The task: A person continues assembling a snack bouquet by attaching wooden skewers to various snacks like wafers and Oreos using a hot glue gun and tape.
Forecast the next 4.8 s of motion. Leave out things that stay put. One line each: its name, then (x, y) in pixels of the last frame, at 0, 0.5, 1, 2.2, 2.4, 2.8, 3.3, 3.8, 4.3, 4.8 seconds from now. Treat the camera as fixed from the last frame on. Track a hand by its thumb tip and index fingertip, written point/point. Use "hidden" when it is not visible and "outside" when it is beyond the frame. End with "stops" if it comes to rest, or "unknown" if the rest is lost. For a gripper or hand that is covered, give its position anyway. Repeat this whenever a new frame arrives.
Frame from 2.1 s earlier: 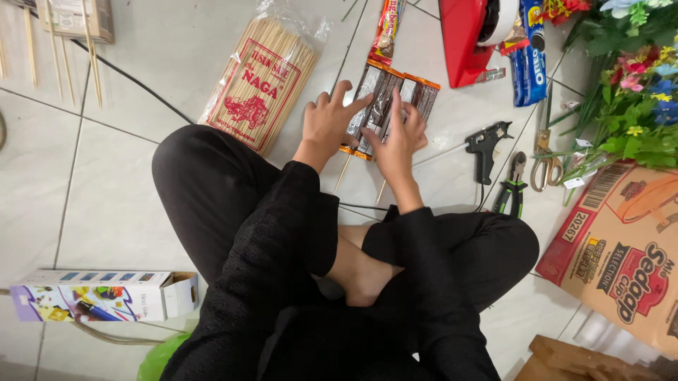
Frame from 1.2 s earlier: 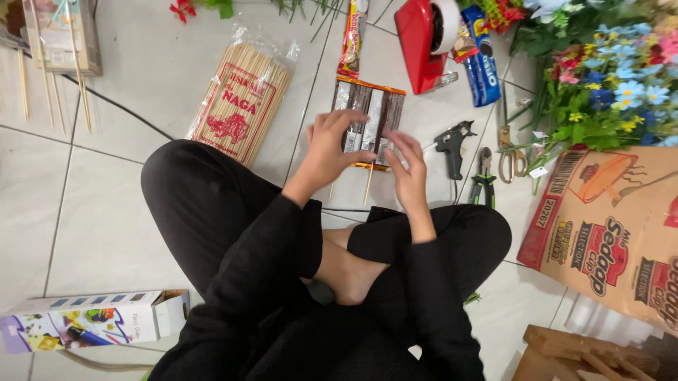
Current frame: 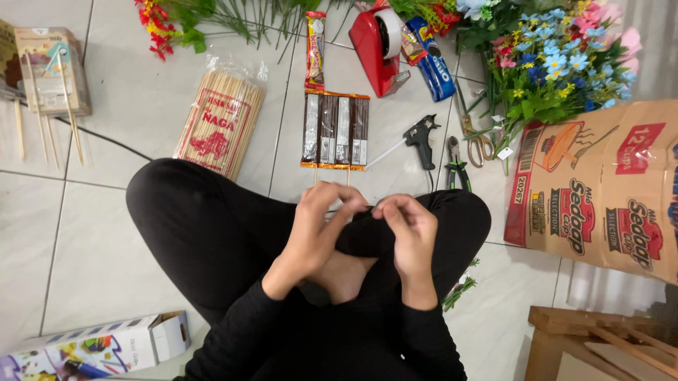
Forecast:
left hand: (358, 201)/(359, 209) (379, 103)/(373, 95) (393, 90)/(388, 81) (353, 136)/(348, 106) (350, 146)/(347, 113) stops
right hand: (387, 200)/(380, 214) (419, 73)/(418, 72) (397, 67)/(402, 69) (370, 104)/(366, 101) (357, 114)/(352, 113) (351, 121)/(348, 123) (349, 122)/(345, 108) (346, 119)/(355, 104) (346, 129)/(365, 117) (355, 122)/(374, 118)

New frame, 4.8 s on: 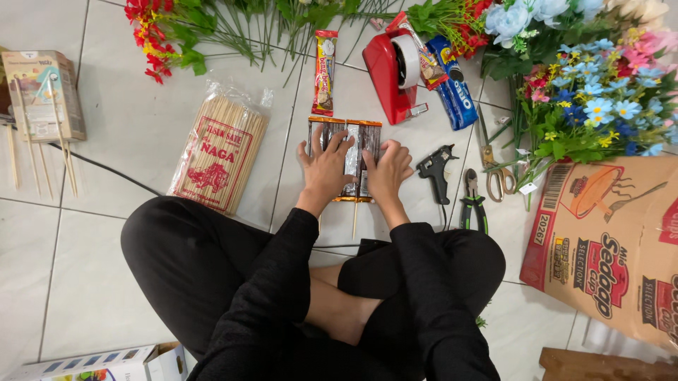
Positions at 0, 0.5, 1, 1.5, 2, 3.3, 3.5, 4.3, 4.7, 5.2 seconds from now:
left hand: (354, 181)/(351, 142) (367, 171)/(367, 132) (411, 120)/(406, 110) (410, 120)/(407, 110) (364, 154)/(363, 133) (357, 237)/(359, 200) (357, 237)/(359, 201) (358, 235)/(360, 201) (365, 219)/(357, 197) (404, 139)/(401, 114)
right hand: (364, 152)/(384, 149) (426, 108)/(437, 106) (420, 103)/(422, 104) (421, 119)/(423, 124) (385, 158)/(384, 154) (354, 176)/(348, 151) (352, 174)/(356, 149) (360, 176)/(367, 158) (363, 166)/(368, 157) (417, 101)/(419, 102)

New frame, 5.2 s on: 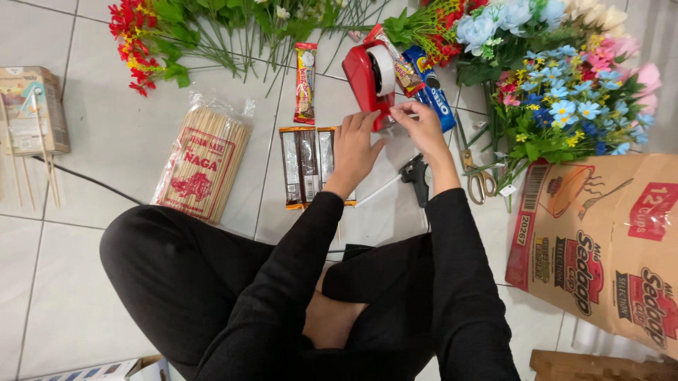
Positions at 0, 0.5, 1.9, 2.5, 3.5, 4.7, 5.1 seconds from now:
left hand: (383, 144)/(379, 120) (385, 127)/(382, 121) (336, 211)/(328, 175) (337, 205)/(328, 176) (335, 205)/(329, 177) (336, 204)/(332, 184) (335, 210)/(334, 191)
right hand: (394, 108)/(396, 108) (407, 130)/(405, 135) (331, 196)/(332, 193) (336, 192)/(333, 191) (328, 192)/(336, 174) (343, 186)/(347, 176) (345, 205)/(349, 180)

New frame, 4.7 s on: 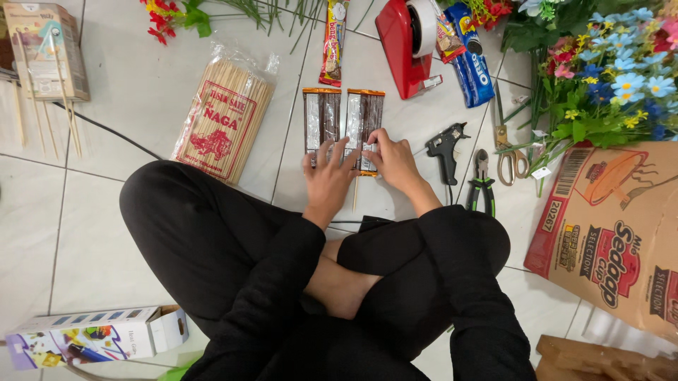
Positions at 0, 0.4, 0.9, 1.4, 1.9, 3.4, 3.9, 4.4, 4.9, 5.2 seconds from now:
left hand: (357, 172)/(354, 150) (356, 178)/(356, 159) (419, 102)/(422, 76) (426, 93)/(424, 81) (413, 104)/(416, 78) (318, 140)/(298, 104) (318, 140)/(298, 103) (318, 140)/(299, 104) (319, 138)/(297, 102) (334, 120)/(319, 93)
right hand: (365, 154)/(370, 143) (366, 174)/(373, 147) (436, 71)/(436, 70) (444, 93)/(441, 99) (429, 109)/(432, 107) (317, 120)/(311, 119) (308, 126)/(316, 104) (310, 120)/(327, 98) (340, 111)/(353, 97) (441, 73)/(451, 65)

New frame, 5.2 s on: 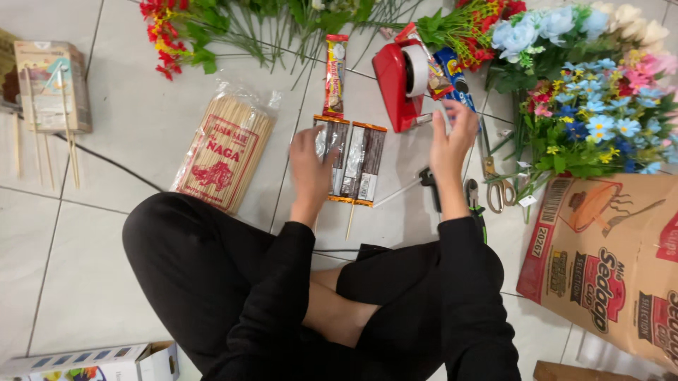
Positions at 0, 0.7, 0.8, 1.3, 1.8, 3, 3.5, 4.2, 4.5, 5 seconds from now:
left hand: (336, 152)/(322, 127) (415, 128)/(413, 117) (415, 128)/(412, 117) (364, 144)/(363, 115) (324, 188)/(303, 155) (320, 187)/(303, 156) (319, 187)/(303, 157) (418, 131)/(414, 115) stops
right hand: (435, 111)/(445, 104) (435, 122)/(432, 129) (434, 129)/(431, 136) (405, 148)/(405, 147) (323, 170)/(327, 169) (308, 158)/(326, 124) (319, 172)/(340, 141) (421, 112)/(425, 112) (426, 115)/(428, 112) (421, 130)/(418, 134)

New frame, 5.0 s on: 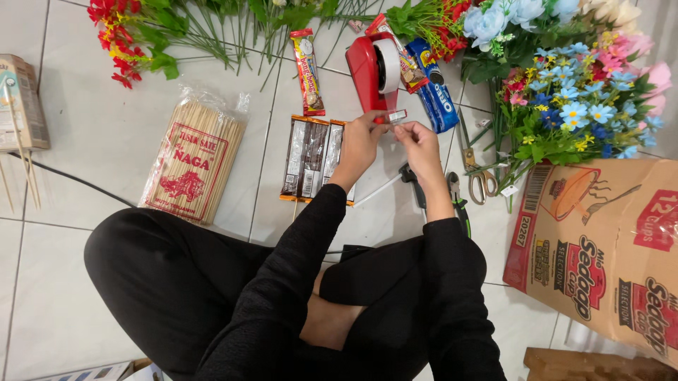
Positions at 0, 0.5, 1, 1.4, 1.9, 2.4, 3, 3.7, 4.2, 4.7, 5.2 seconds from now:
brown wafer packet with orange ends and skewer: (305, 159) (305, 159) (302, 159) (304, 159) (302, 161) (304, 160) (305, 162) (319, 164) (291, 162) (174, 135) outside
brown wafer packet with orange ends and skewer: (338, 163) (338, 163) (338, 163) (338, 163) (338, 163) (338, 163) (340, 166) (338, 166) (306, 168) (180, 129) outside
left hand: (389, 125)/(388, 115) (324, 154)/(312, 129) (298, 202)/(280, 168) (296, 203)/(281, 168) (295, 202)/(280, 168) (296, 202)/(281, 168) (297, 201)/(286, 166) (313, 185)/(305, 164) (309, 183)/(292, 173) (157, 160)/(164, 149) outside
right hand: (395, 126)/(392, 131) (358, 154)/(354, 152) (293, 186)/(299, 185) (292, 189)/(297, 189) (284, 192)/(289, 164) (284, 189)/(290, 147) (342, 162)/(372, 143) (333, 174)/(352, 162) (305, 204)/(310, 176) (323, 220)/(326, 201) (344, 198)/(344, 190)

